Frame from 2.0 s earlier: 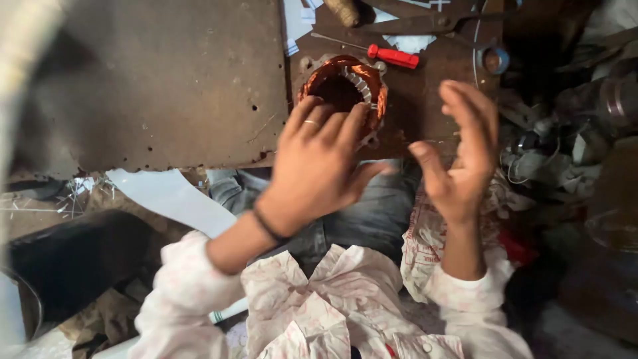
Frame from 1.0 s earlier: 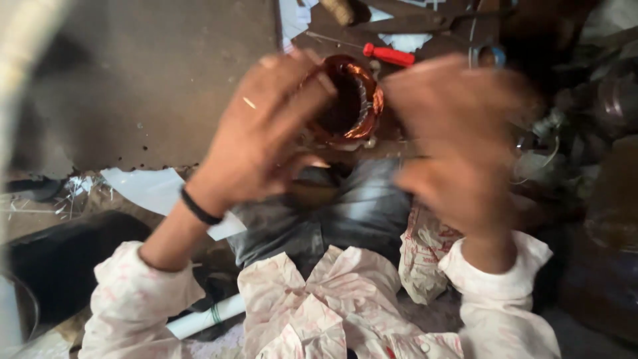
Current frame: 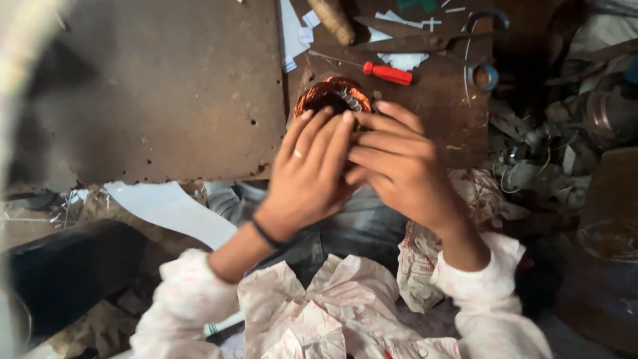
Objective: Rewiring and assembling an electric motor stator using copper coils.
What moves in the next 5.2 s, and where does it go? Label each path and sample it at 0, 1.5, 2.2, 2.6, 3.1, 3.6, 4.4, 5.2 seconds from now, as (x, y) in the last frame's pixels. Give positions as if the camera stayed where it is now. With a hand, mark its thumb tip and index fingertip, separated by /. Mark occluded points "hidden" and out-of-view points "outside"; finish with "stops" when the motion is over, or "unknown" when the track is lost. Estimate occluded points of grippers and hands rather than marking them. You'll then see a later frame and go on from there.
grey stator with copper coils: (333, 115) (340, 140) (331, 108) (326, 114) (334, 108) (320, 113) (331, 109) (331, 111)
left hand: (372, 186)/(353, 117) (340, 197)/(357, 165) (323, 166)/(282, 55) (302, 172)/(290, 43) (310, 164)/(319, 136) (266, 130)/(268, 80) (364, 166)/(346, 122) (319, 167)/(331, 136)
right hand: (353, 170)/(350, 152) (413, 163)/(423, 120) (411, 163)/(426, 82) (362, 147)/(348, 108) (355, 141)/(340, 141) (279, 155)/(275, 61) (428, 136)/(427, 104) (341, 160)/(330, 122)

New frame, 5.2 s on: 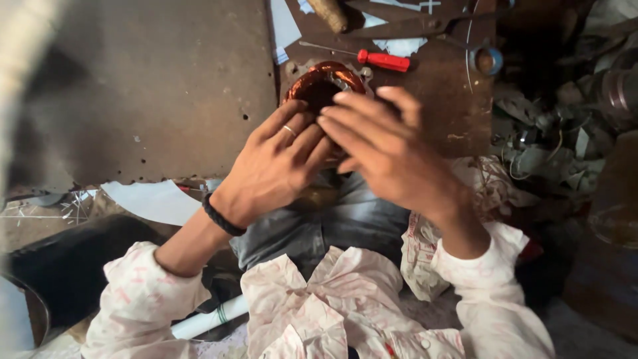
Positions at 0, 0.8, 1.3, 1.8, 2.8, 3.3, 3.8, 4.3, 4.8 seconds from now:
grey stator with copper coils: (326, 102) (368, 198) (444, 170) hidden hidden hidden hidden hidden hidden
red stator with copper coils: hidden hidden hidden hidden hidden hidden (11, 238) (371, 127) (371, 133)
red-handled screwdriver: (366, 58) (366, 58) (366, 58) (366, 58) (366, 58) (366, 58) (366, 58) (447, 137) (435, 112)
left hand: (316, 160)/(327, 128) (261, 103)/(253, 90) (288, 86)/(272, 80) (268, 99)/(257, 92) (37, 114)/(36, 104) unknown
right hand: (338, 152)/(325, 113) (359, 245)/(377, 225) (449, 165)/(449, 164) (445, 145)/(441, 138) (533, 191)/(532, 186) (394, 127)/(401, 95) (345, 98)/(346, 68) (419, 153)/(426, 127) (423, 126)/(426, 92)

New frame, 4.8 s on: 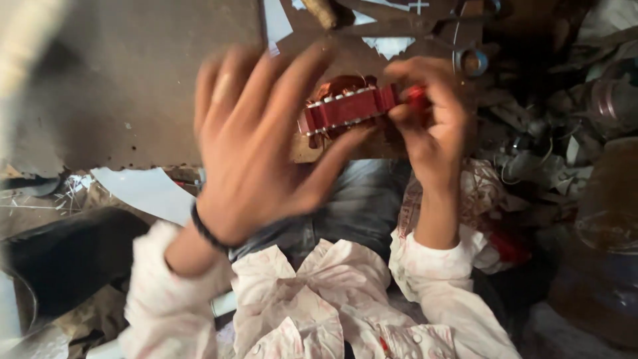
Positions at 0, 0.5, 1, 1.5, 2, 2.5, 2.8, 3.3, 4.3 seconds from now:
red stator with copper coils: (347, 110) (318, 87) (307, 103) (300, 103) (305, 99) (281, 89) (284, 101) (279, 83) (328, 79)
red-handled screwdriver: (417, 97) (379, 188) (340, 170) (340, 169) (330, 163) (311, 134) (320, 128) (302, 138) (354, 147)
left hand: (363, 135)/(316, 49) (341, 98)/(317, 23) (328, 120)/(284, 32) (314, 120)/(282, 40) (316, 113)/(263, 35) (267, 73)/(263, 47) (277, 77)/(276, 55) (269, 46)/(275, 31) (361, 73)/(347, 45)
right hand: (399, 104)/(404, 73) (380, 190)/(386, 163) (335, 172)/(329, 149) (337, 171)/(326, 151) (322, 153)/(319, 131) (320, 167)/(306, 166) (340, 175)/(326, 189) (318, 194)/(312, 189) (370, 164)/(359, 189)

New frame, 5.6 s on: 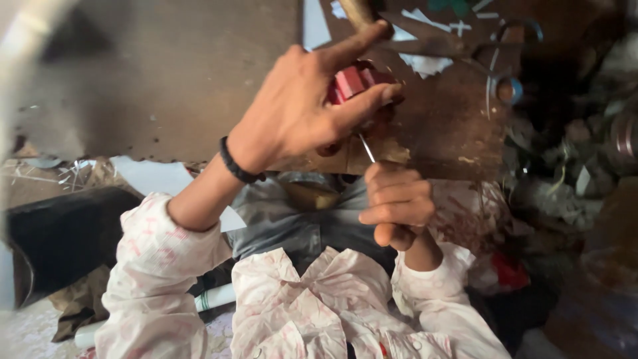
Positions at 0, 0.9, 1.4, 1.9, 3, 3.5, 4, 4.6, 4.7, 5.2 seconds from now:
red stator with copper coils: (357, 100) (352, 108) (350, 90) (314, 137) (366, 100) (371, 102) (359, 133) (349, 133) (346, 130) (369, 116)
red-handled screwdriver: (378, 168) (376, 147) (382, 141) (410, 103) (324, 29) stops
left hand: (385, 96)/(379, 21) (361, 83)/(358, 63) (365, 68)/(365, 48) (295, 129)/(298, 105) (392, 80)/(391, 68) (396, 86)/(397, 75) (372, 139)/(380, 110) (355, 138)/(363, 95) (347, 138)/(352, 89) (370, 124)/(366, 45)
right hand: (384, 247)/(364, 219) (372, 199)/(382, 202) (372, 192)/(387, 197) (517, 139)/(445, 144) (390, 141)/(380, 135) (396, 143)/(385, 141) (453, 71)/(459, 46) (416, 113)/(436, 70) (416, 111)/(434, 72) (413, 121)/(424, 80)

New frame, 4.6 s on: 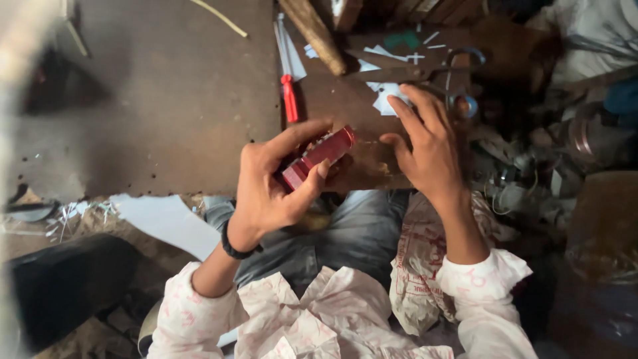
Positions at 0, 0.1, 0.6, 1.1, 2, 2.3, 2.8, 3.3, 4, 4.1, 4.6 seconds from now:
red stator with copper coils: (317, 160) (314, 157) (331, 144) (345, 121) (323, 107) (345, 113) (350, 114) (347, 100) (358, 107) (358, 107) (354, 104)
left hand: (323, 164)/(325, 126) (316, 164)/(315, 122) (333, 150)/(320, 85) (365, 105)/(356, 76) (311, 75)/(325, 85) (356, 72)/(351, 81) (371, 75)/(360, 83) (355, 62)/(356, 78) (378, 80)/(359, 89) (378, 81)/(363, 90) (373, 75)/(358, 88)
right hand: (381, 133)/(391, 94) (381, 131)/(390, 96) (380, 140)/(382, 104) (377, 173)/(375, 163) (336, 164)/(329, 158) (365, 145)/(364, 138) (370, 145)/(364, 144) (323, 158)/(325, 152) (355, 154)/(352, 146) (344, 157)/(338, 150) (340, 152)/(332, 151)

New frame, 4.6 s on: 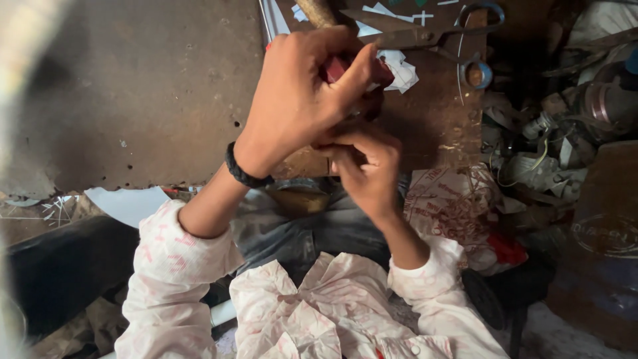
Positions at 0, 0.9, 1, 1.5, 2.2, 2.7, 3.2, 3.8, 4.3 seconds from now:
red stator with copper coils: (353, 86) (360, 93) (360, 92) (356, 93) (362, 99) (344, 118) (312, 93) (310, 90) (319, 100)
left hand: (375, 51)/(358, 66) (398, 53)/(376, 63) (397, 51)/(376, 64) (394, 53)/(379, 59) (384, 86)/(383, 37) (362, 116)/(374, 70) (323, 65)/(325, 50) (323, 58)/(320, 46) (346, 74)/(343, 60)
right hand: (338, 139)/(329, 138) (360, 133)/(363, 133) (362, 131)/(360, 135) (370, 129)/(358, 127) (419, 122)/(421, 96) (360, 186)/(362, 177) (301, 152)/(308, 133) (307, 150)/(307, 140) (358, 136)/(345, 134)

